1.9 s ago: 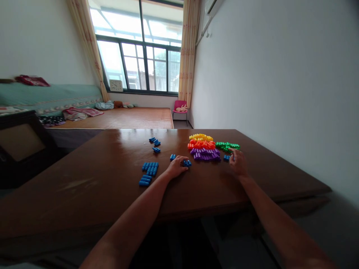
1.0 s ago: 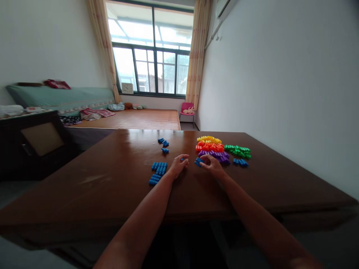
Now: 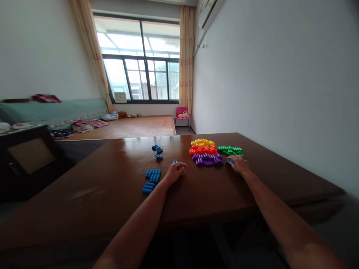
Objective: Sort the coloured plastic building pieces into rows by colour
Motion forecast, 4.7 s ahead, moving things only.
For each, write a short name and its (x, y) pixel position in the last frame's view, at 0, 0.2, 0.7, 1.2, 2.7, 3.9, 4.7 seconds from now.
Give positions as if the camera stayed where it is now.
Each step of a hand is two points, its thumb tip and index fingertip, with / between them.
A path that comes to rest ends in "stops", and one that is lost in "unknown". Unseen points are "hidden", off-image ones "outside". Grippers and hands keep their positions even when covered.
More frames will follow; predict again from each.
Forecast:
small blue building piece: (174, 162) (174, 163) (174, 166) hidden hidden (180, 169) (180, 169)
blue ribbed building piece: (155, 147) (155, 147) (155, 147) hidden (163, 161) stops
blue ribbed building piece: (159, 150) (159, 150) (159, 150) hidden (168, 163) stops
blue ribbed building piece: (159, 157) (159, 157) (159, 157) (158, 156) (173, 161) (193, 151) (245, 159)
left hand: (185, 168)/(187, 166) (185, 161)/(189, 158) (151, 152)/(150, 151) (164, 149)/(164, 149) (161, 161)/(164, 159) (160, 161)/(160, 158) (161, 161)/(161, 157)
right hand: (229, 160)/(226, 157) (207, 156)/(204, 150) (171, 169)/(170, 163) (175, 167)/(170, 167) (176, 163)/(174, 159) (194, 154)/(193, 148) (245, 165)/(242, 157)

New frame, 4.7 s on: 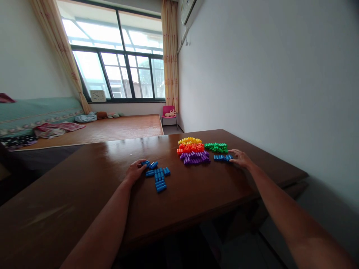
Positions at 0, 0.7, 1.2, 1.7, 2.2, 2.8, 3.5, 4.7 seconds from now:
blue ribbed building piece: (147, 163) (150, 164) (156, 167) (222, 149) (223, 156) hidden hidden hidden
blue ribbed building piece: (154, 165) (154, 165) (154, 165) (154, 165) (154, 165) (156, 166) hidden (218, 156)
left hand: (147, 165)/(147, 161) (148, 165)/(148, 160) (154, 170)/(157, 164) (152, 164)/(154, 160) (147, 162)/(149, 159) (155, 169)/(155, 164) (157, 169)/(158, 163) (153, 164)/(152, 162)
right hand: (230, 160)/(227, 153) (201, 152)/(197, 148) (156, 173)/(151, 165) (221, 151)/(218, 146) (223, 158)/(222, 154) (162, 165)/(159, 162) (168, 171)/(166, 167) (219, 158)/(216, 154)

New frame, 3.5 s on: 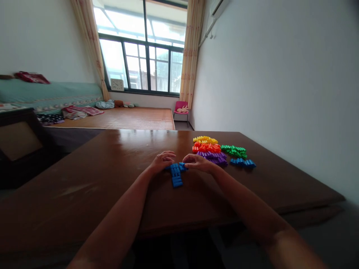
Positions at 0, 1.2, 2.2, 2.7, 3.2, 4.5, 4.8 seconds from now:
blue four-rib building piece: (175, 167) (175, 167) (175, 167) (175, 165) (189, 160) (238, 167) (238, 167)
blue four-rib building piece: (176, 173) (176, 173) (176, 173) (170, 168) (167, 162) (173, 165) (205, 163)
left hand: (174, 163)/(175, 158) (170, 158)/(169, 155) (167, 160)/(170, 159) (173, 174)/(173, 163) (170, 168)/(171, 160) (172, 170)/(173, 160) (173, 165)/(172, 160)
right hand: (186, 167)/(183, 163) (236, 162)/(233, 157) (180, 169)/(170, 167) (179, 169)/(175, 163) (191, 165)/(189, 158) (176, 169)/(176, 163) (205, 168)/(208, 162)

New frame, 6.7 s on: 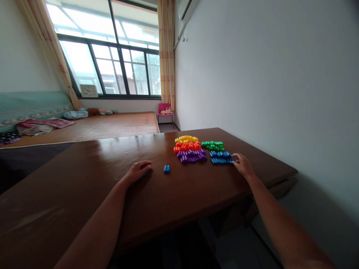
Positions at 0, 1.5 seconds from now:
left hand: (152, 166)/(153, 164) (168, 167)/(175, 162)

